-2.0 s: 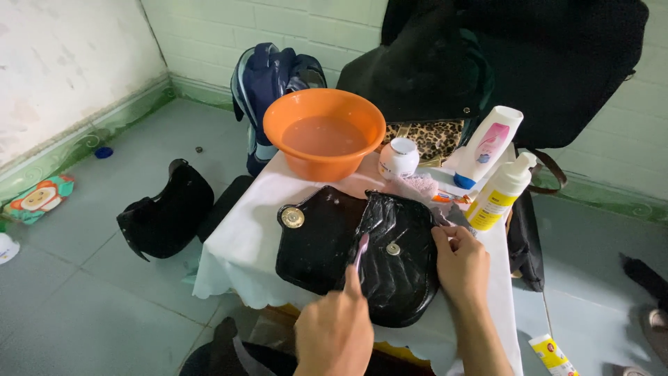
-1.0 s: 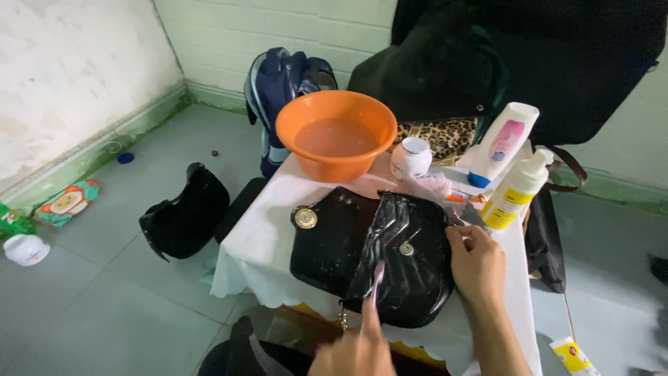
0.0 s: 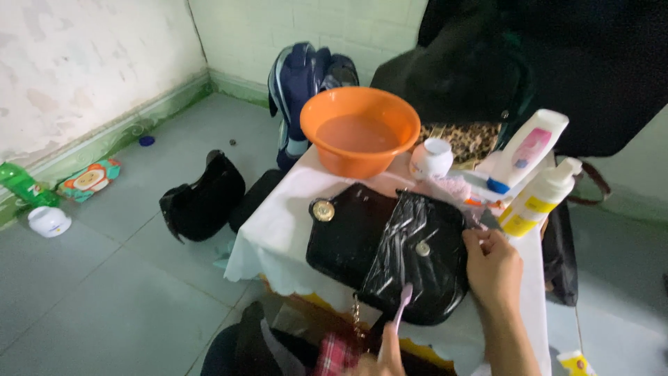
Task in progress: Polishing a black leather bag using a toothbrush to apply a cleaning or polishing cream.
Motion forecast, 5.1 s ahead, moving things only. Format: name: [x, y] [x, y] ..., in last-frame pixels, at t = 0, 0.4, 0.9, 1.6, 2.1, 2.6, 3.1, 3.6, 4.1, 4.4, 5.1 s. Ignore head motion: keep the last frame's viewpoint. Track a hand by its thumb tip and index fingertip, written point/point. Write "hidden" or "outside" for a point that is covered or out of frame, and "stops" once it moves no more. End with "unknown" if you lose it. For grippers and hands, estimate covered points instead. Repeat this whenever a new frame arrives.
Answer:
pink toothbrush: [402, 305] [410, 284] [421, 285] [434, 298] [437, 296] [440, 286] [440, 287] [399, 253] [349, 135] [348, 136] [430, 137]
left hand: [395, 336]/[387, 324] [407, 338]/[404, 289] [418, 344]/[407, 301] [424, 350]/[420, 314] [421, 357]/[418, 321] [429, 354]/[424, 308] [428, 347]/[421, 301] [360, 290]/[371, 262] [329, 141]/[324, 145] [324, 142]/[322, 147] [415, 122]/[406, 125]

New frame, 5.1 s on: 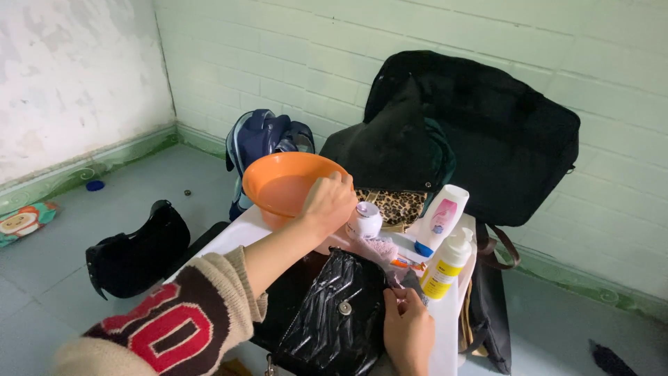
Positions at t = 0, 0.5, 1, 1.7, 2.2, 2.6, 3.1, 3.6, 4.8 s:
pink toothbrush: [358, 208] [336, 230] [335, 310] [340, 294] [351, 344] [363, 337] [346, 320] [346, 312] [335, 364]
left hand: [345, 194]/[338, 196] [304, 236]/[323, 213] [294, 338]/[308, 321] [312, 312]/[317, 303] outside/[330, 358] outside/[346, 374] [329, 365]/[325, 332] [335, 351]/[330, 360] outside

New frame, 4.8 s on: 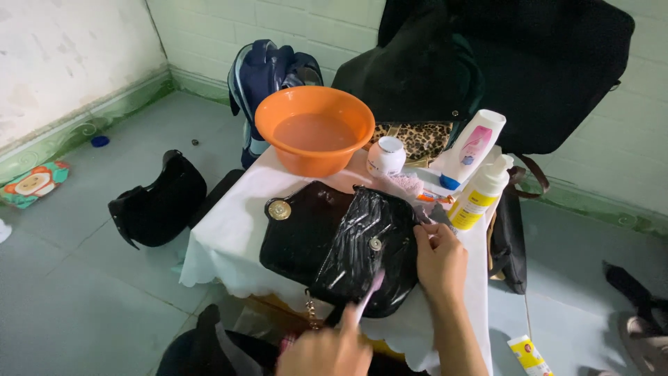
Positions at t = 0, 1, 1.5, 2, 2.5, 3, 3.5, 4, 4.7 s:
pink toothbrush: [368, 294] [381, 265] [378, 219] [381, 212] [372, 215] [333, 232] [383, 137] [376, 129] [269, 243]
black quilted leather bag with gold clasp: [340, 248] [343, 246] [346, 247] [348, 245] [347, 246] [341, 249] [345, 247] [343, 246] [359, 243]
left hand: [352, 344]/[342, 314] [384, 311]/[364, 301] [337, 232]/[364, 218] [346, 227]/[361, 208] [336, 237]/[354, 214] [298, 258]/[314, 227] [367, 127]/[360, 132] [358, 118]/[352, 121] [226, 257]/[249, 248]
right hand: [419, 231]/[422, 233] [421, 233]/[423, 236] [426, 228]/[424, 235] [424, 228]/[426, 235] [425, 230]/[427, 235] [418, 231]/[421, 235] [424, 225]/[425, 229] [423, 226]/[425, 229] [423, 215]/[429, 211]

